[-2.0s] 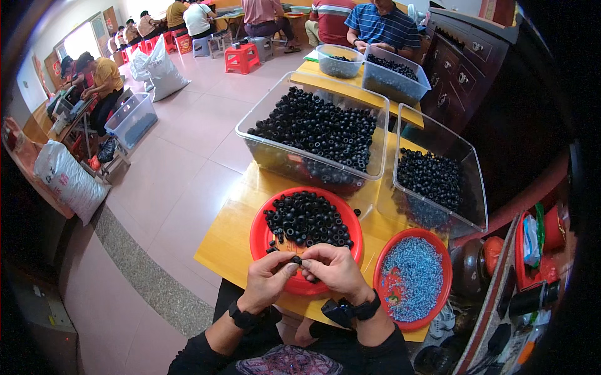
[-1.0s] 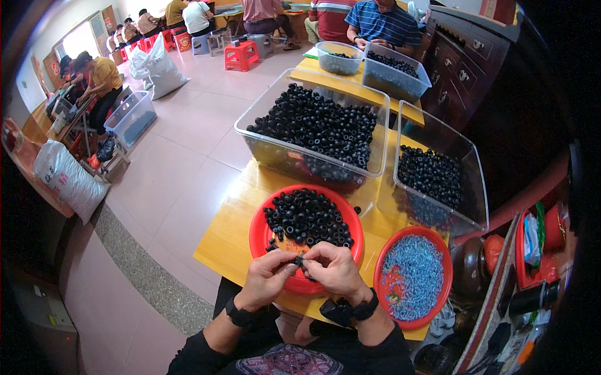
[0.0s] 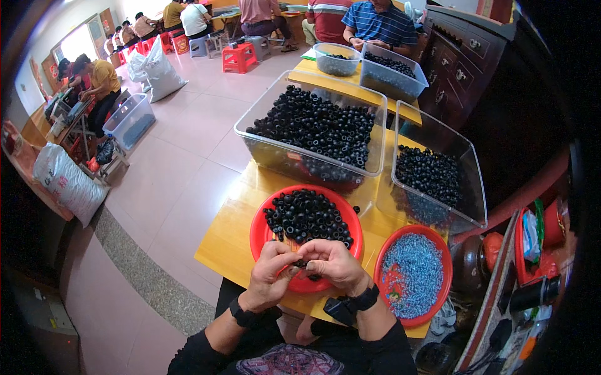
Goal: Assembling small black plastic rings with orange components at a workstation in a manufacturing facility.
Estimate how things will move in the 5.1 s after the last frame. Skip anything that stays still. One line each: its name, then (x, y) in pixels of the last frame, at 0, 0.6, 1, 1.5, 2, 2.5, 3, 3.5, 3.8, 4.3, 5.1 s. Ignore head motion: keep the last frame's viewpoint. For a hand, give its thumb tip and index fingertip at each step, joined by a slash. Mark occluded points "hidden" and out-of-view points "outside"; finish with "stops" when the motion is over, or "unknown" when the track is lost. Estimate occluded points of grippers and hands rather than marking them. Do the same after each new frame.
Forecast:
black ring and pin assembly: (300, 264) (307, 264) (312, 264) (319, 264) hidden hidden hidden hidden hidden hidden hidden
left hand: (296, 269)/(299, 258) (312, 266)/(315, 251) (311, 265)/(320, 259) (292, 253)/(300, 244) (294, 265)/(305, 254) (296, 271)/(305, 266) (298, 268)/(309, 257) (299, 273)/(304, 266) (297, 271)/(302, 263) (291, 272)/(290, 261) (282, 267)/(284, 259)
right hand: (307, 265)/(300, 257) (299, 273)/(291, 270) (303, 276)/(295, 272) (324, 268)/(316, 260) (444, 202)/(453, 177) (395, 280)/(394, 273) (393, 278)/(395, 275) (391, 278)/(398, 275) (342, 278)/(346, 275) (318, 276)/(318, 273) (319, 266)/(315, 255)

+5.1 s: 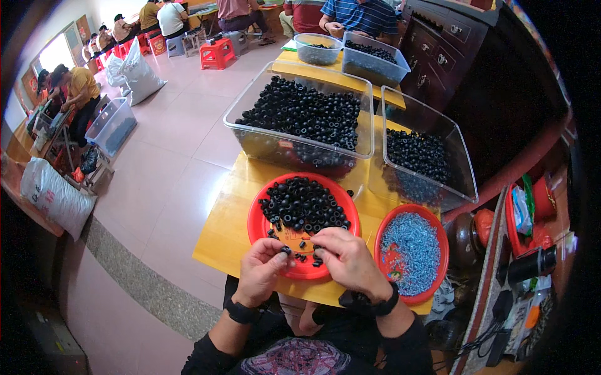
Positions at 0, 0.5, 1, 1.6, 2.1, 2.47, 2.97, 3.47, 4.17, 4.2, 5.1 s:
small black plastic ring: (285, 250) (282, 247) (297, 251) (305, 254) (306, 262) (308, 266) (306, 267) (307, 269) (361, 225) (364, 223) hidden
small black plastic ring: hidden hidden (306, 251) (316, 253) (311, 261) (312, 265) (312, 266) (335, 249) (366, 224) (367, 222) hidden
left hand: (284, 256)/(284, 248) (278, 251)/(278, 243) (291, 255)/(292, 244) (301, 259)/(301, 246) (305, 267)/(306, 256) (305, 271)/(308, 261) (302, 271)/(307, 261) (306, 270)/(313, 256) (293, 260)/(294, 252) (285, 258)/(285, 250) (284, 258)/(289, 249)
right hand: (321, 252)/(316, 241) (307, 245)/(303, 243) (309, 251)/(307, 246) (317, 255)/(319, 251) (316, 261)/(315, 259) (316, 263)/(313, 262) (315, 266)/(307, 260) (310, 272)/(296, 263) (348, 245)/(339, 240) (365, 230)/(355, 224) (402, 262)/(403, 248)

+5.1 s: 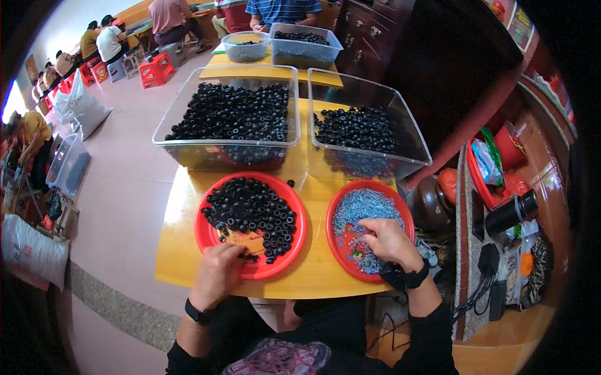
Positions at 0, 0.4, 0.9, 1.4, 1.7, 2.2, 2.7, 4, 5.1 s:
small black plastic ring: hidden hidden hidden (236, 254) (231, 255) (241, 266) (250, 271) (233, 250) (244, 237)
small metal pin: hidden hidden hidden hidden hidden (273, 259) (253, 269) hidden hidden
left hand: (239, 261)/(242, 252) (238, 257)/(240, 239) (239, 259)/(246, 252) (235, 260)/(239, 251) (232, 261)/(229, 250) (237, 272)/(236, 258) (247, 276)/(245, 261) (226, 254)/(227, 243) (242, 243)/(240, 231)
right hand: (363, 241)/(361, 226) (364, 225)/(360, 223) (366, 231)/(363, 227) (364, 237)/(361, 231) (367, 229)/(362, 222) (288, 261)/(280, 256) (260, 270)/(254, 261) (258, 247)/(254, 243) (261, 234)/(258, 228)

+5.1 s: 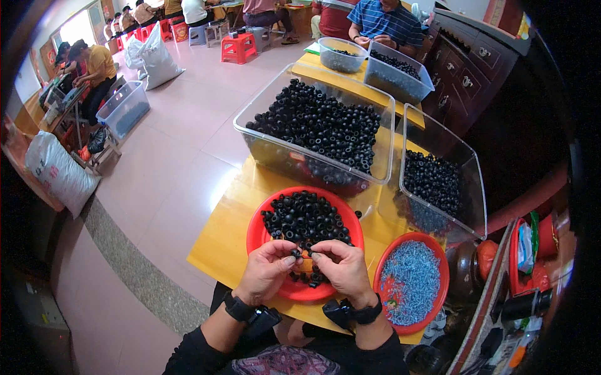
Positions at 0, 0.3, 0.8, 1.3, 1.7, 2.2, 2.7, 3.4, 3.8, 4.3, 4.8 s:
small black plastic ring: (296, 253) (296, 257) (300, 260) (301, 263) (305, 268) (303, 271) (300, 276) hidden hidden hidden hidden
small black plastic ring: (311, 253) (309, 257) (312, 260) (310, 264) (309, 267) (308, 271) (306, 276) hidden hidden hidden hidden
left hand: (291, 259)/(293, 246) (292, 260)/(294, 249) (294, 264)/(296, 254) (299, 268)/(300, 257) (302, 273)/(306, 262) (300, 276)/(303, 268) (302, 280)/(302, 272) (299, 270)/(303, 256) (306, 271)/(310, 259) (261, 255)/(262, 247) (282, 261)/(291, 247)
right hand: (314, 256)/(312, 249) (314, 260)/(312, 253) (312, 264)/(313, 258) (314, 265)/(314, 259) (314, 267)/(312, 266) (308, 271)/(307, 271) (308, 276)/(304, 270) (302, 275)/(289, 264) (300, 275)/(288, 276) (422, 211)/(415, 200) (431, 236)/(435, 216)

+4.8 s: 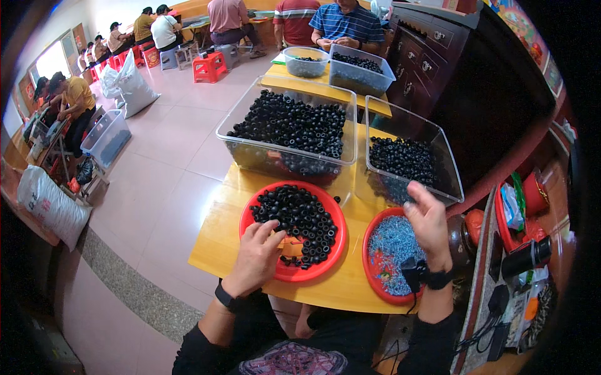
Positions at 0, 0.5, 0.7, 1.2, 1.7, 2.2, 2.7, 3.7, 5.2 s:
small metal pin: hidden hidden hidden hidden hidden (360, 265) (289, 258) (294, 242) hidden
left hand: (275, 249)/(281, 234) (258, 252)/(263, 239) (262, 255)/(268, 245) (273, 261)/(277, 255) (274, 258)/(275, 251) (276, 266)/(275, 252) (285, 266)/(283, 253) (280, 255)/(281, 245) (270, 255)/(273, 244)
right hand: (407, 205)/(408, 187) (388, 257)/(390, 239) (389, 264)/(390, 248) (394, 270)/(394, 268) (377, 276)/(373, 274) (363, 268)/(360, 261) (291, 262)/(293, 261) (303, 246)/(302, 240) (301, 249)/(299, 247)

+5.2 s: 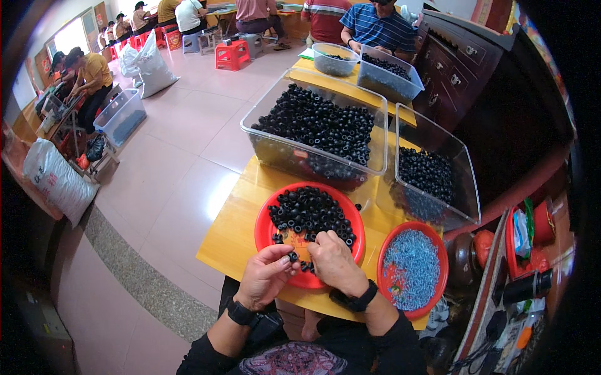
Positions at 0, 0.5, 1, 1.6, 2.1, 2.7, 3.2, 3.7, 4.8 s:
small black plastic ring: (293, 257) (302, 253) (306, 251) (310, 253) (311, 257) (313, 266) (310, 271) (311, 268) hidden
small black plastic ring: hidden (315, 250) (319, 250) (320, 252) (321, 257) (317, 266) (316, 271) hidden hidden
left hand: (284, 260)/(288, 248) (295, 255)/(299, 245) (300, 254)/(303, 244) (305, 257)/(307, 247) (310, 261)/(312, 252) (310, 270)/(314, 261) (306, 275)/(310, 264) (311, 269)/(316, 256) (277, 255)/(278, 248)
right hand: (315, 255)/(313, 253) (317, 250)/(314, 250) (324, 250)/(316, 245) (319, 256)/(319, 251) (321, 259)/(321, 253) (317, 264)/(316, 264) (318, 269)/(313, 266) (312, 272)/(299, 262) (446, 198)/(458, 176)

